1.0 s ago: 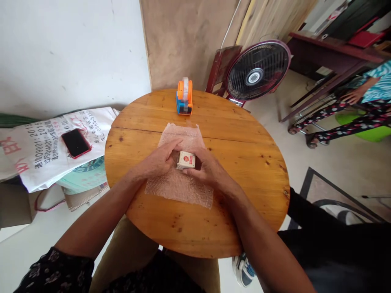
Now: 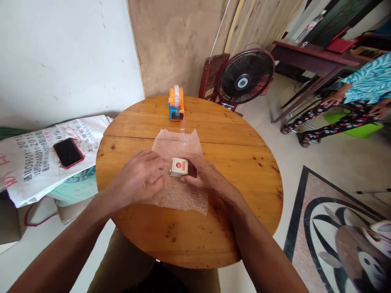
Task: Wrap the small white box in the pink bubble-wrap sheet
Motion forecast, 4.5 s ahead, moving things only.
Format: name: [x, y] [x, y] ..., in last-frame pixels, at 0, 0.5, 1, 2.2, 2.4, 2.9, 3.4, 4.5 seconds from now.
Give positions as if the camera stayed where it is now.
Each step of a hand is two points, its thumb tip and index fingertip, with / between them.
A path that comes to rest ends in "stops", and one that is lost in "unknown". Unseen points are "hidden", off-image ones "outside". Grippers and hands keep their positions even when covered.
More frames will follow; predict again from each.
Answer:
small white box with red logo: [179, 167] [180, 167] [182, 166] [180, 167] [179, 167] [175, 168] stops
pink bubble-wrap sheet: [178, 173] [176, 170] [181, 157] [177, 157] [178, 158] [176, 155] [171, 157] [172, 155]
left hand: [163, 175]/[170, 172] [166, 200]/[165, 204] [173, 162]/[173, 164] [176, 161]/[172, 164] [176, 162]/[171, 165] [176, 162]/[172, 158] [155, 164]/[147, 155] [173, 162]/[165, 161]
right hand: [183, 178]/[178, 160] [182, 178]/[178, 163] [194, 167]/[191, 159] [190, 161]/[193, 160] [191, 162]/[192, 160] [179, 174]/[178, 169] [178, 174]/[174, 167] [177, 174]/[174, 168]

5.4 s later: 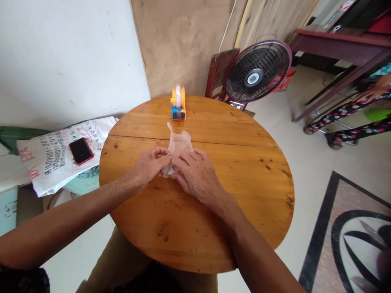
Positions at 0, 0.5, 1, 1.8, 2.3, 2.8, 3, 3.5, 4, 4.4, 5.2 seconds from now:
pink bubble-wrap sheet: [178, 151] [179, 152] [180, 150] [187, 161] [190, 160] [186, 160] [186, 160] [184, 157] [181, 153] [179, 152] [182, 156]
left hand: [174, 159]/[171, 155] [170, 168]/[179, 160] [178, 169]/[177, 170] [178, 168]/[183, 163] [178, 167]/[183, 165] [179, 166]/[182, 168] [178, 166]/[183, 159] [180, 167]/[180, 169] [178, 167]/[182, 168] [180, 168]/[180, 159] [177, 167]/[185, 157]
right hand: [175, 173]/[171, 163] [177, 172]/[175, 151] [180, 177]/[175, 154] [195, 163]/[200, 158] [203, 160]/[201, 159] [195, 171]/[199, 155] [195, 169]/[200, 155] [188, 162]/[193, 152] [182, 158]/[187, 149] [187, 167]/[187, 148] [195, 137]/[189, 122]

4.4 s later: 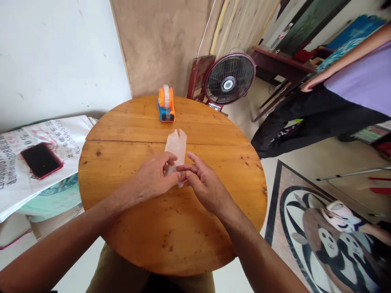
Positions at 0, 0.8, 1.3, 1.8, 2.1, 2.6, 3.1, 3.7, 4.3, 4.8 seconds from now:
left hand: [179, 173]/[177, 164] [174, 172]/[181, 161] [175, 171]/[182, 155] [175, 171]/[181, 153] [175, 171]/[181, 154] [177, 174]/[183, 152] [178, 173]/[183, 150] [175, 173]/[192, 151] [176, 174]/[186, 158] [176, 170]/[183, 167]
right hand: [186, 172]/[183, 152] [188, 140]/[180, 125] [191, 137]/[189, 138] [186, 141]/[183, 146] [182, 135]/[175, 135] [182, 124]/[179, 134] [192, 136]/[180, 135] [191, 144]/[182, 142] [179, 140]/[183, 139] [178, 142]/[174, 129]

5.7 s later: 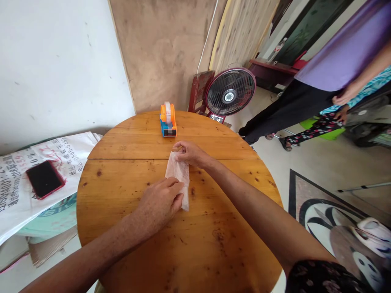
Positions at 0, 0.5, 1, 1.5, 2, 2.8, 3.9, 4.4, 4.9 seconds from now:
small white box with red logo: hidden hidden hidden hidden hidden [176, 209] [175, 189] [175, 191] [176, 194]
pink bubble-wrap sheet: [178, 178] [180, 178] [175, 195] [175, 205] [174, 204] [176, 206] [176, 185] [174, 189] [176, 191]
left hand: [178, 194]/[182, 194] [177, 194]/[181, 188] [176, 191]/[175, 175] [174, 197]/[178, 194] [164, 203]/[176, 193] [162, 203]/[171, 201] [180, 192]/[178, 173] [179, 191]/[177, 179] [180, 191]/[178, 181]
right hand: [176, 160]/[173, 150] [179, 159]/[175, 144] [180, 189]/[174, 169] [179, 207]/[177, 185] [179, 217]/[168, 201] [189, 222]/[178, 208] [182, 179]/[181, 180] [179, 182]/[180, 172] [185, 171]/[185, 179]

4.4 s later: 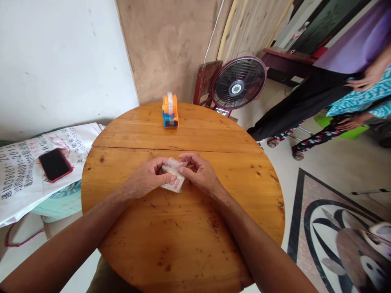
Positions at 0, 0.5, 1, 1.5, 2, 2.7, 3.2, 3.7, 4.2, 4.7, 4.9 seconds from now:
left hand: [177, 178]/[177, 167] [178, 177]/[178, 169] [176, 177]/[178, 169] [180, 181]/[180, 172] [179, 178]/[180, 173] [176, 173]/[176, 172] [174, 173]/[176, 175] [173, 179]/[175, 174] [169, 178]/[173, 171] stops
right hand: [179, 169]/[179, 160] [184, 159]/[184, 167] [183, 173]/[177, 159] [180, 163]/[179, 167] [183, 163]/[181, 170] [179, 167]/[175, 171] [177, 171]/[173, 173] [179, 172]/[173, 173] [181, 181]/[172, 182] stops

